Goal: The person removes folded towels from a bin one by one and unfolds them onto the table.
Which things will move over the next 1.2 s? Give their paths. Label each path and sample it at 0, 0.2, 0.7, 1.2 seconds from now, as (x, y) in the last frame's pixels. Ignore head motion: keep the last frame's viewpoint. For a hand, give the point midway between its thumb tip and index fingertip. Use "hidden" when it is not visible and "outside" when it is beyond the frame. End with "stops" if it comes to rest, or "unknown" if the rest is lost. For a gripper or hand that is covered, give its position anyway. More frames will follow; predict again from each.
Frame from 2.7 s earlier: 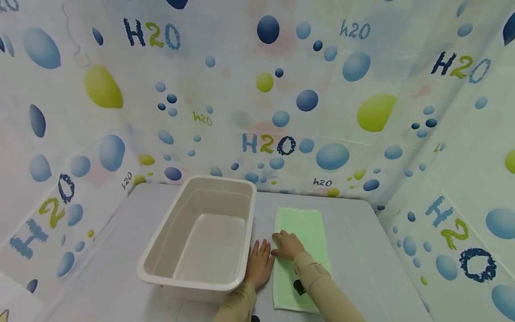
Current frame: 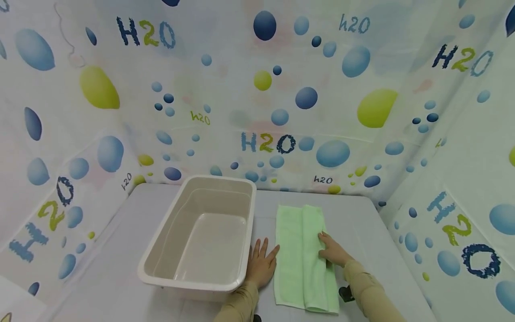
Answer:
light green towel: (306, 258) (307, 257) (319, 258) hidden
right hand: (314, 243) (320, 244) (350, 251) unknown

